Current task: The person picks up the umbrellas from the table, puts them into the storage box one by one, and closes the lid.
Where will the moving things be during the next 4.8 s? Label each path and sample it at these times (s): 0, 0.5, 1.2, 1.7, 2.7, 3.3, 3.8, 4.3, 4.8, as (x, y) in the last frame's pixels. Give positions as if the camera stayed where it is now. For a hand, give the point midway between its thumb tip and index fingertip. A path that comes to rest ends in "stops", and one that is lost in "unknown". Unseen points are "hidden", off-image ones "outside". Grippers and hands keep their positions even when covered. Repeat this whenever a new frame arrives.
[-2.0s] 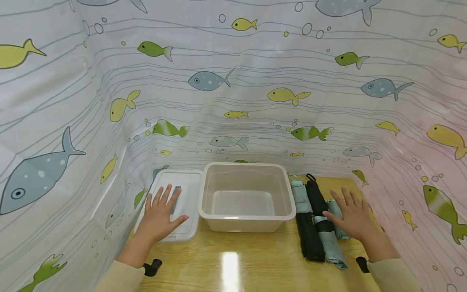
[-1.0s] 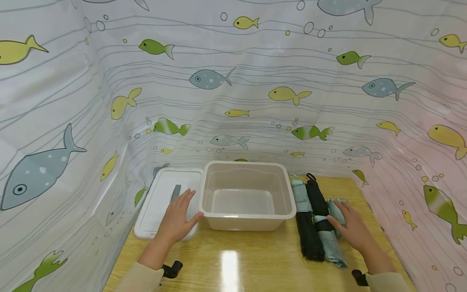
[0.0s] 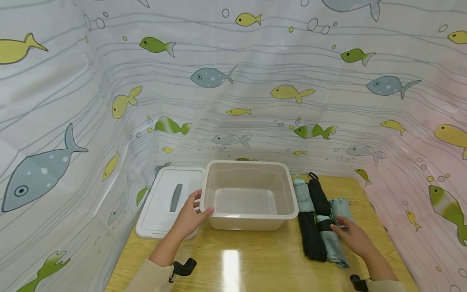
right hand: (330, 222) (329, 225) (329, 232) (330, 237) (329, 238) (327, 237) (326, 233) stops

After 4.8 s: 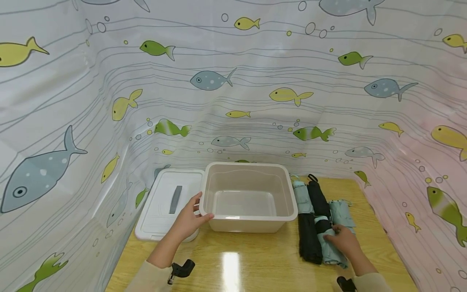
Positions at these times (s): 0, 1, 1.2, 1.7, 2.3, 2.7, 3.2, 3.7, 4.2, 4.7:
light blue folded umbrella with black band: (328, 240) (337, 228) (337, 224) (336, 211) (320, 195) (298, 192) (272, 187) (248, 191) (240, 194) (232, 197)
right hand: (326, 234) (333, 221) (334, 217) (333, 200) (313, 185) (290, 183) (263, 179) (240, 187) (233, 189) (226, 193)

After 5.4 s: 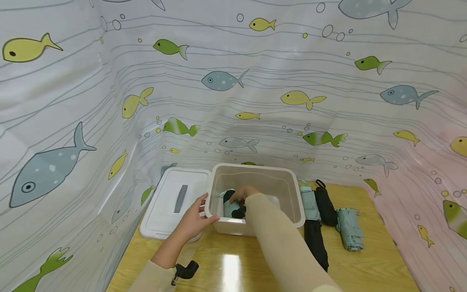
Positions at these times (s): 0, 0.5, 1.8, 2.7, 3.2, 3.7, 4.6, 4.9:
right hand: (228, 204) (231, 207) (225, 205) (234, 189) (248, 189) (263, 191) (296, 205) (305, 209)

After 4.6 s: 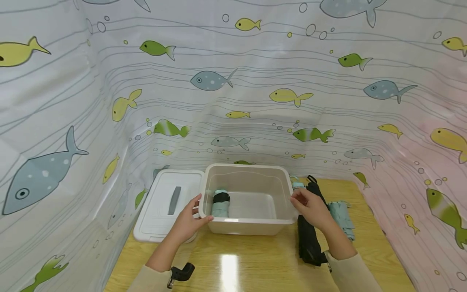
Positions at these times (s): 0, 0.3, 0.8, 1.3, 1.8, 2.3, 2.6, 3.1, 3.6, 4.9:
black folded umbrella: (308, 240) (308, 240) (308, 240) (308, 240) (308, 240) (308, 240) (305, 237) (306, 237) (308, 238) (313, 208)
right hand: (287, 201) (296, 204) (308, 211) (311, 221) (311, 229) (309, 228) (306, 226) (305, 227) (307, 231) (320, 200)

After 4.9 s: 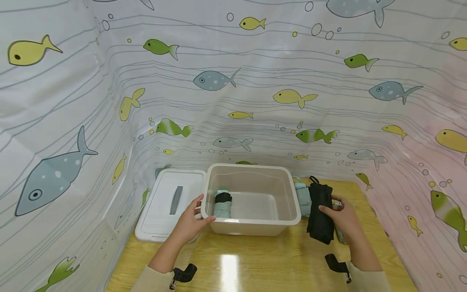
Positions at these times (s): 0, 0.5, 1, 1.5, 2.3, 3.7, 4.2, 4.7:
black folded umbrella: (321, 213) (317, 198) (298, 183) (275, 181) (251, 196) (240, 204) stops
right hand: (323, 201) (317, 185) (296, 171) (269, 168) (241, 187) (235, 201) stops

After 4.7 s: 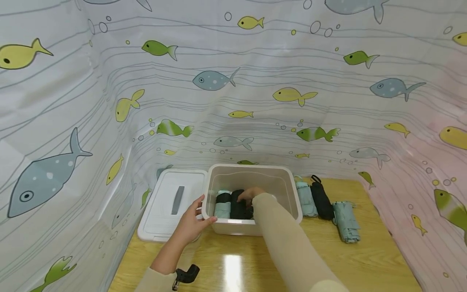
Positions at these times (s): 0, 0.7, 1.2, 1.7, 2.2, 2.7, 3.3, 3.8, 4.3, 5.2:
right hand: (236, 201) (240, 202) (244, 196) (245, 195) (261, 191) (278, 189) (301, 188) (321, 190) (336, 197) (347, 208)

